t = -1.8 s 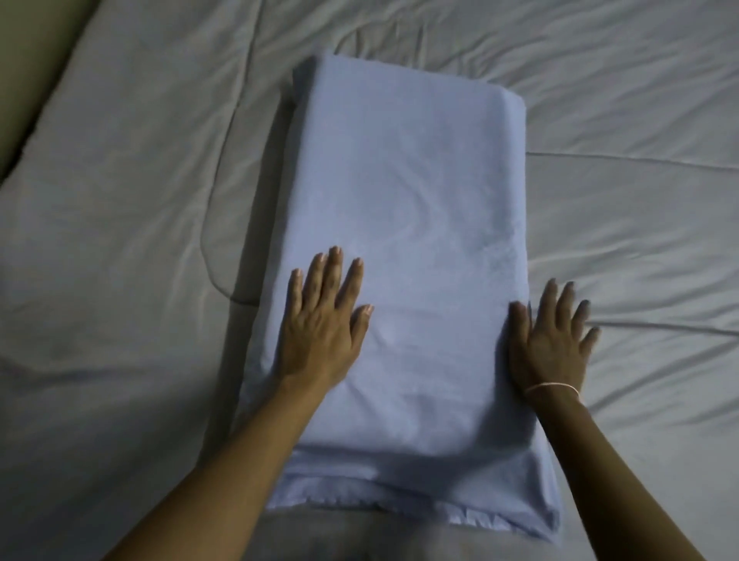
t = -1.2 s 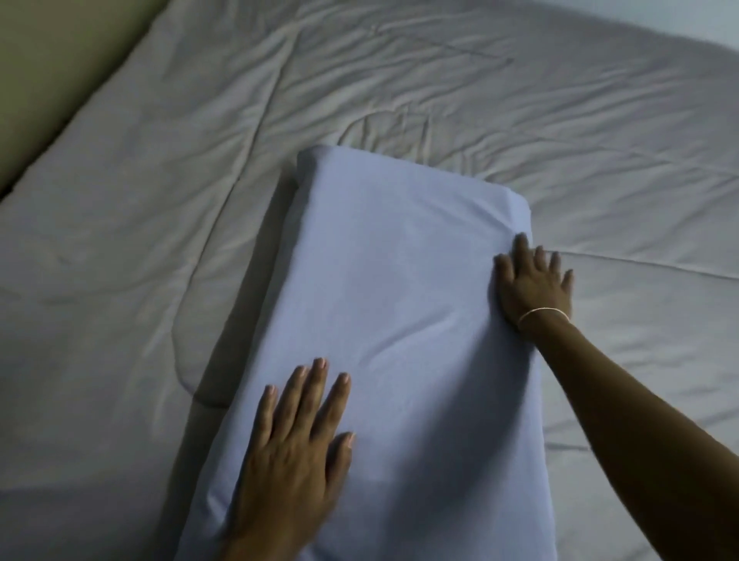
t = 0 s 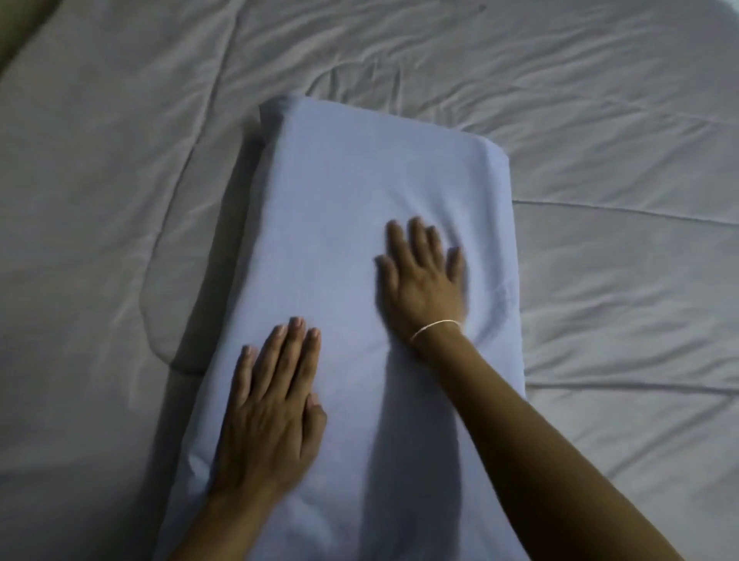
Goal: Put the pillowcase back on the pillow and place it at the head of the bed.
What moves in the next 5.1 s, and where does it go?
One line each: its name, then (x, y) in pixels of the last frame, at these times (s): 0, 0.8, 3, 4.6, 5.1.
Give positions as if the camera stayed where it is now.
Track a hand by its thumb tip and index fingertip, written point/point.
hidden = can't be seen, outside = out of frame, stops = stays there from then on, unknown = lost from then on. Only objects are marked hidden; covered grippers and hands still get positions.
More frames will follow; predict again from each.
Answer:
pillow in lavender pillowcase: (372, 318) (372, 318) outside outside outside
left hand: (309, 392)/(311, 333) (371, 485)/(376, 418) outside unknown
right hand: (384, 259)/(397, 222) (427, 483)/(466, 430) (108, 349)/(119, 393) outside outside

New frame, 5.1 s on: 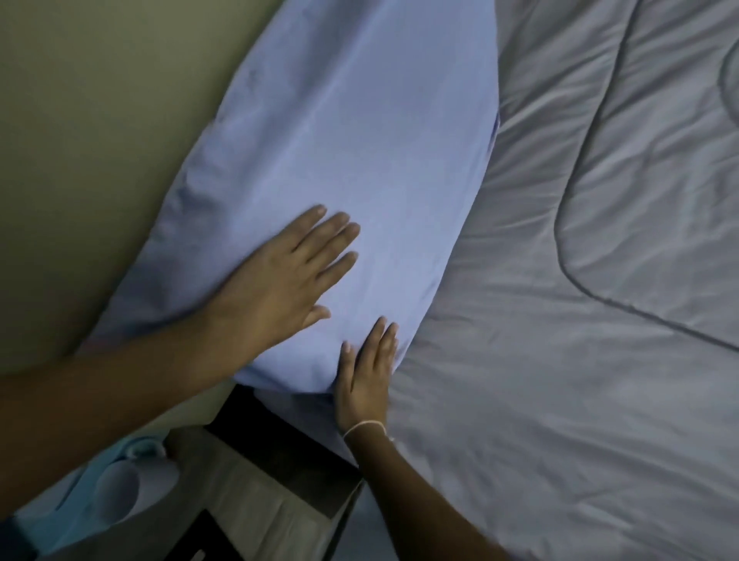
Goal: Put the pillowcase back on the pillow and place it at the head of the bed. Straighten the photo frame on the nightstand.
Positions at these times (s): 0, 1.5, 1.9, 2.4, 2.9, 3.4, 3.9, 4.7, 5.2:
photo frame with black back: (203, 541) (203, 541) (203, 541) (203, 541) outside outside outside outside outside
left hand: (337, 305)/(366, 244) outside outside outside outside outside outside outside outside
right hand: (349, 343)/(385, 319) outside outside outside outside outside outside outside outside

